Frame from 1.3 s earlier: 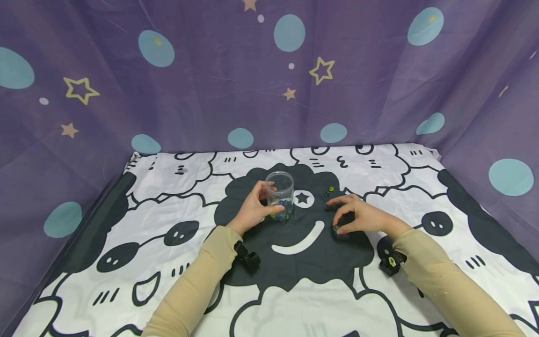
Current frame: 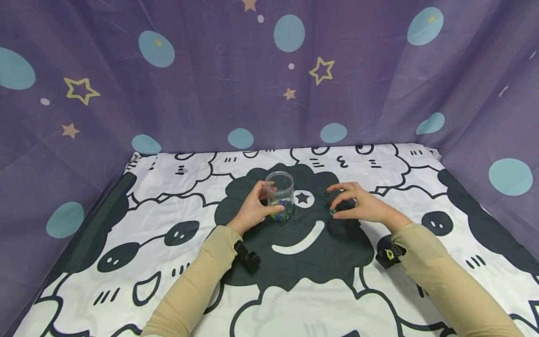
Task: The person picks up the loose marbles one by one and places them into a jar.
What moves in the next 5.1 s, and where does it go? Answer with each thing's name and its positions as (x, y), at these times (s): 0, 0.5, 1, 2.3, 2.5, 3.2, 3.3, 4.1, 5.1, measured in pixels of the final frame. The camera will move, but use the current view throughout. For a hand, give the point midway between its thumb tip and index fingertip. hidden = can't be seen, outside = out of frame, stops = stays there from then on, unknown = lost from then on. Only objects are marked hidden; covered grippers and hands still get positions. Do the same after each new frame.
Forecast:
blue-green glass marble: (333, 213) (327, 205) (318, 193) (292, 177) (289, 176) hidden hidden hidden hidden
right hand: (326, 214) (321, 207) (312, 195) (285, 179) (283, 179) (280, 180) (280, 180) (298, 179) (319, 184)

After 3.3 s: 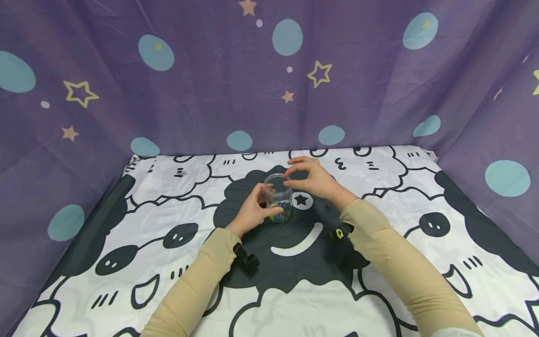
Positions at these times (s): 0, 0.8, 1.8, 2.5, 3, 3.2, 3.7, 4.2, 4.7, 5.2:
right hand: (279, 181) (297, 181) (318, 185) (328, 187) (334, 189) (336, 190) (337, 196) (338, 201) (338, 201) unknown

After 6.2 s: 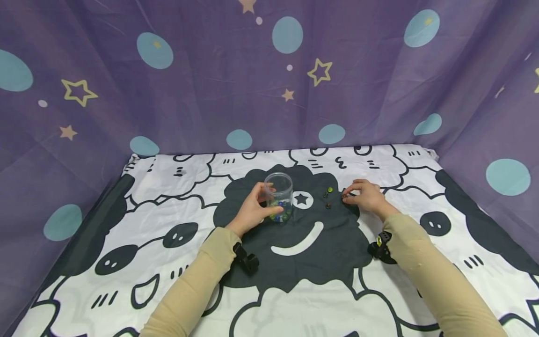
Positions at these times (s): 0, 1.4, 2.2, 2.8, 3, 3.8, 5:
red-orange glass marble: (344, 197) (347, 183) (346, 175) (344, 170) (342, 169) (325, 166) (296, 173)
right hand: (338, 197) (341, 183) (339, 176) (337, 171) (334, 170) (318, 167) (289, 175)

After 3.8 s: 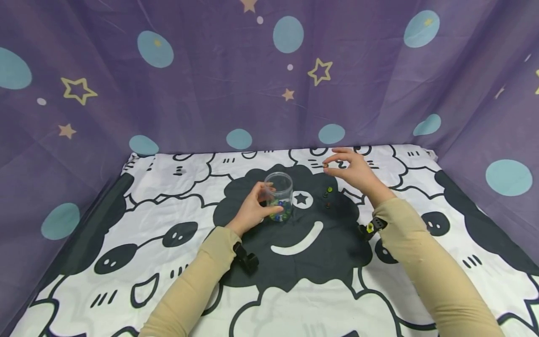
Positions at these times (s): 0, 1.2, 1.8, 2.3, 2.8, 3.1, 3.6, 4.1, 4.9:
red-orange glass marble: (325, 166) (296, 172) (288, 174) (284, 176) hidden hidden hidden hidden hidden
right hand: (318, 167) (289, 175) (281, 176) (278, 178) (282, 175) (287, 175) (296, 173) (305, 174) (320, 175)

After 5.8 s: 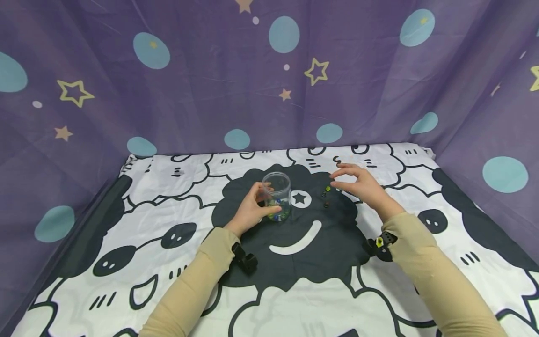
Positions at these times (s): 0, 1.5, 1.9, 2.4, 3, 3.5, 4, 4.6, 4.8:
right hand: (325, 181) (320, 200) stops

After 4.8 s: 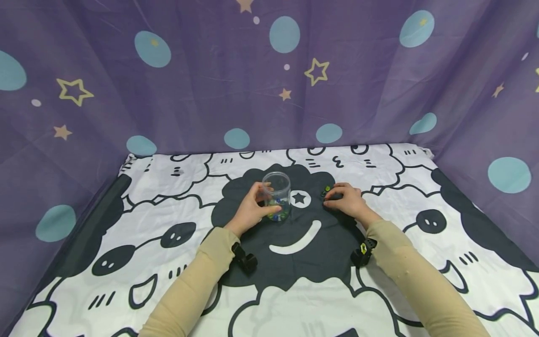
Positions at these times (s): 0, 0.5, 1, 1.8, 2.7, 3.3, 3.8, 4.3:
dark amber glass marble: (325, 200) (324, 198) (324, 195) (324, 190) (321, 181) (314, 172) (300, 168) (288, 169)
right hand: (319, 201) (319, 199) (319, 196) (319, 190) (316, 181) (308, 174) (295, 169) (282, 170)

